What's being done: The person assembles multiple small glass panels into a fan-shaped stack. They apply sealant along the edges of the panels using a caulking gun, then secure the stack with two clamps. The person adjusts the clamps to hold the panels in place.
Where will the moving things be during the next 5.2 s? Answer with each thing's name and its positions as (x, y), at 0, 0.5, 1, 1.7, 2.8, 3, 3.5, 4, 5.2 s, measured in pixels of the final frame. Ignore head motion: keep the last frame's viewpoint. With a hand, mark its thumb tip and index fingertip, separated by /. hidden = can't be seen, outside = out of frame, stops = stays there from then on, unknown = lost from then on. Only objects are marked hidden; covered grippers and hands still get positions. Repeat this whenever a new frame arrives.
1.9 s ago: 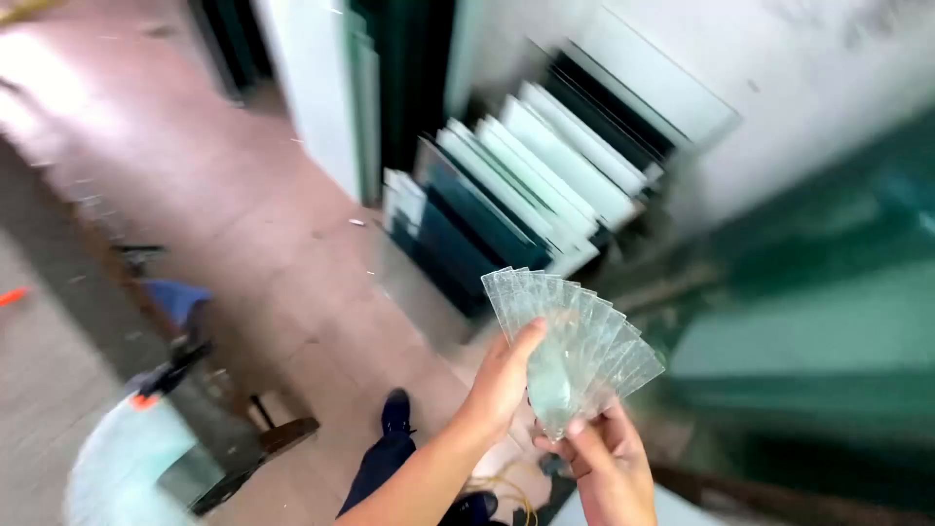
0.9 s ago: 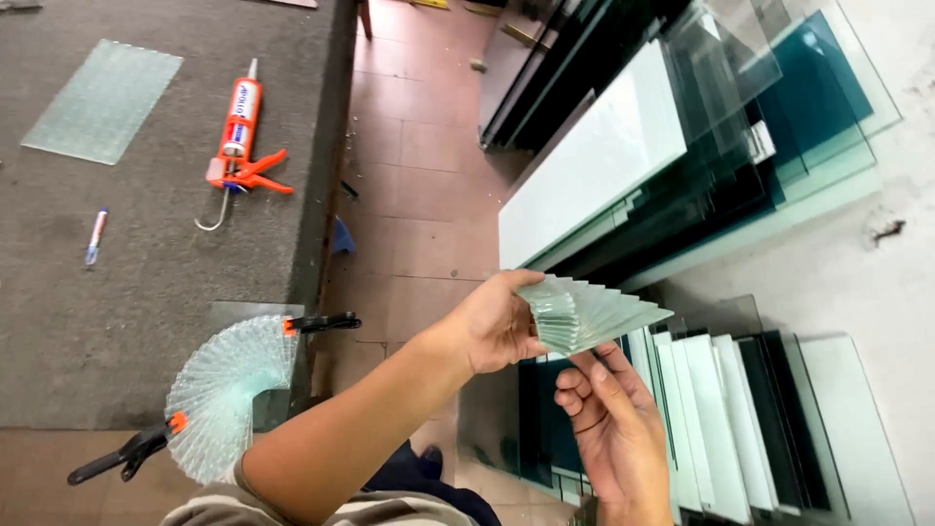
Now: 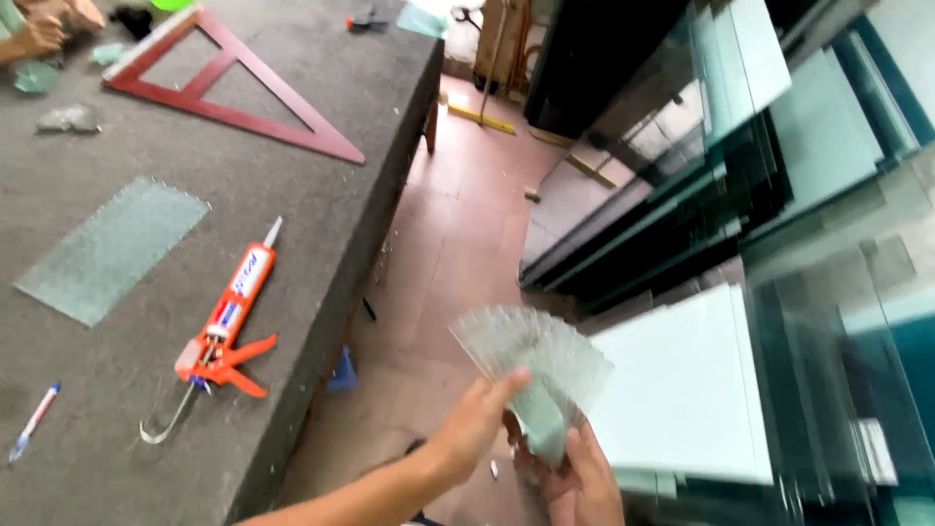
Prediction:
fan-shaped stack of glass strips: (532, 368) (522, 173) (517, 69) outside (420, 21) (419, 20) (420, 20) (420, 18) (421, 13)

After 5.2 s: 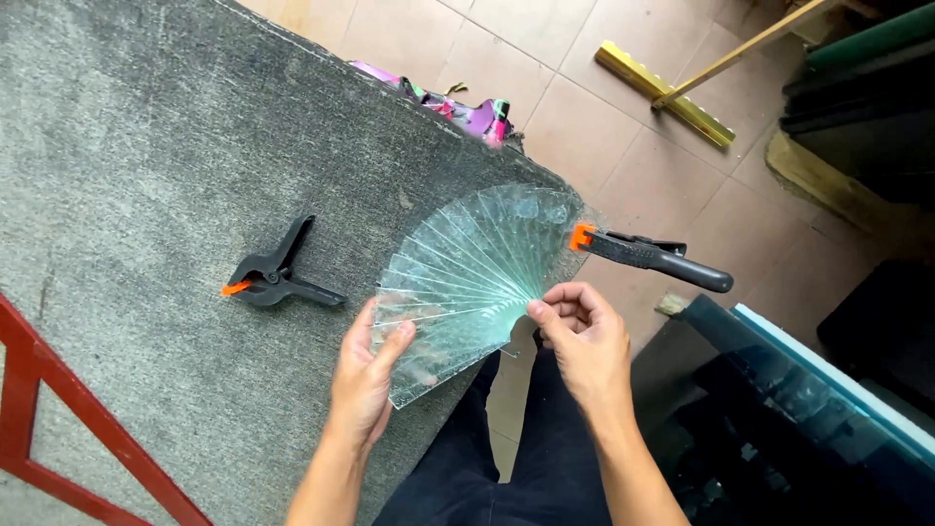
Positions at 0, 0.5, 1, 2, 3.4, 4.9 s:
fan-shaped stack of glass strips: (443, 329) (440, 329) (439, 329) (434, 319) (429, 325) (423, 327)
left hand: (415, 324)/(411, 296) (413, 328)/(385, 291) (380, 321)/(379, 296) (436, 230)/(431, 212) (436, 236)/(435, 223) (438, 235)/(439, 224)
right hand: (533, 304)/(542, 307) (530, 301)/(540, 308) (529, 302)/(539, 307) (524, 301)/(540, 316) (525, 297)/(541, 311) (521, 346)/(505, 346)

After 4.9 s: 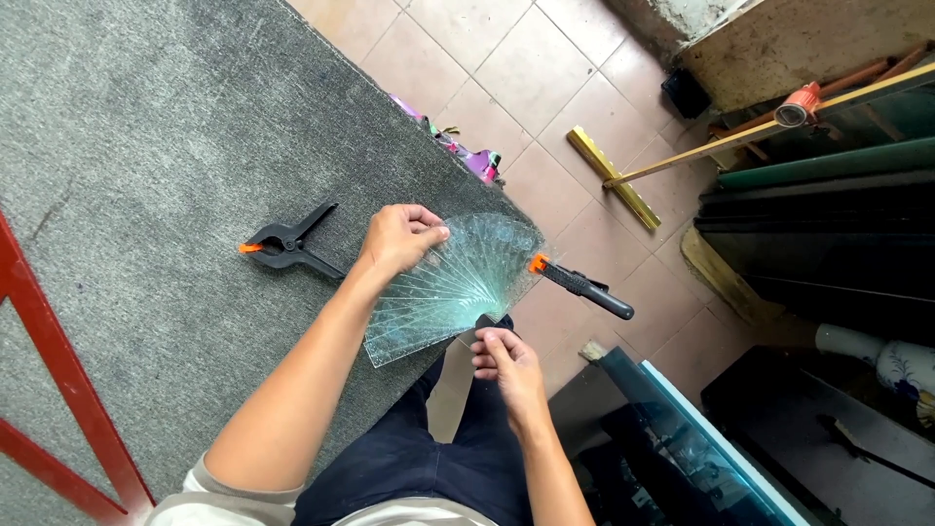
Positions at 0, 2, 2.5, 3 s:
fan-shaped stack of glass strips: (416, 307) (443, 301) (445, 295) (429, 301)
left hand: (445, 239)/(445, 231) (465, 232)/(459, 224) (467, 232)/(463, 224) (455, 226)/(451, 227)

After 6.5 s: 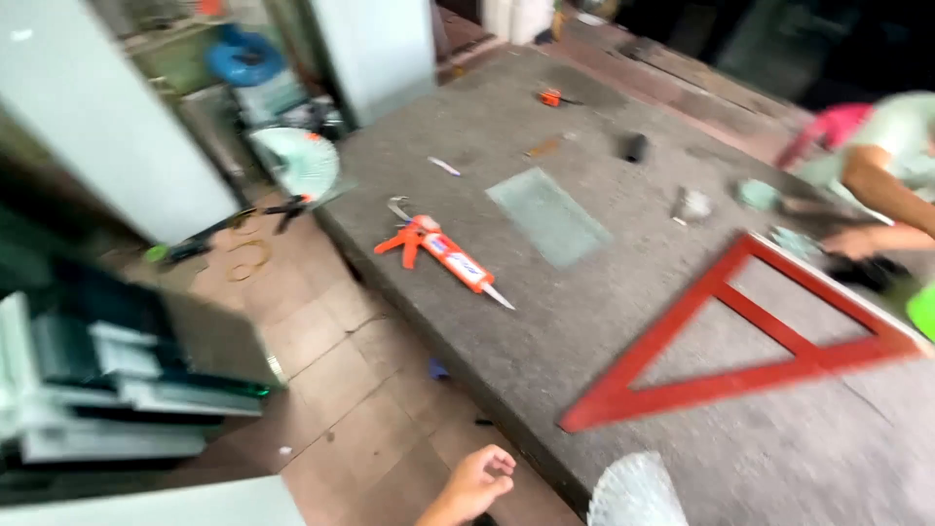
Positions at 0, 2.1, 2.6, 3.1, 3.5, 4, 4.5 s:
fan-shaped stack of glass strips: (636, 494) outside outside stops
orange caulking gun: (446, 257) (446, 257) (591, 389) outside outside outside outside
left hand: (508, 484)/(512, 468) (481, 356)/(491, 323) unknown
right hand: (628, 499)/(614, 503) outside outside outside outside unknown

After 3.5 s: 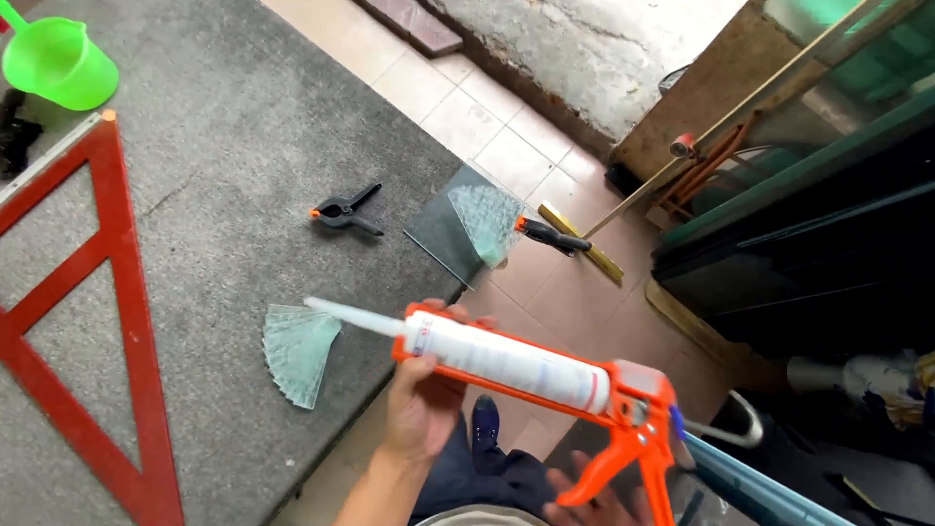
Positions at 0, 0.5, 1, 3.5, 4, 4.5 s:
orange caulking gun: (562, 383) (641, 303) (677, 266) hidden (608, 216) (622, 216)
left hand: (439, 359)/(439, 308) (478, 204)/(450, 189) (457, 194)/(461, 199) (471, 275)/(479, 273) (473, 280)/(478, 272) (477, 281)/(480, 268)

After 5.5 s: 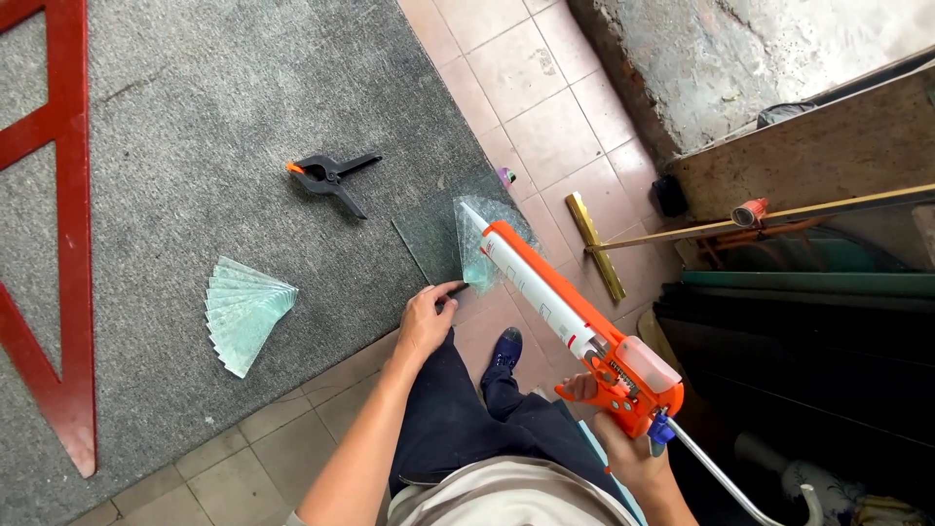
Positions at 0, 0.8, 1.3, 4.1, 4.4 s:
orange caulking gun: (574, 329) (596, 335) (595, 342) (636, 358) (649, 323)
left hand: (451, 301)/(461, 283) (448, 296)/(457, 283) (445, 240)/(451, 231) (376, 337)/(389, 345) (288, 402)/(310, 381)
right hand: (593, 404)/(581, 401) (612, 421)/(600, 415) (606, 417)/(595, 406) (642, 502)/(633, 484) (663, 411)/(650, 396)

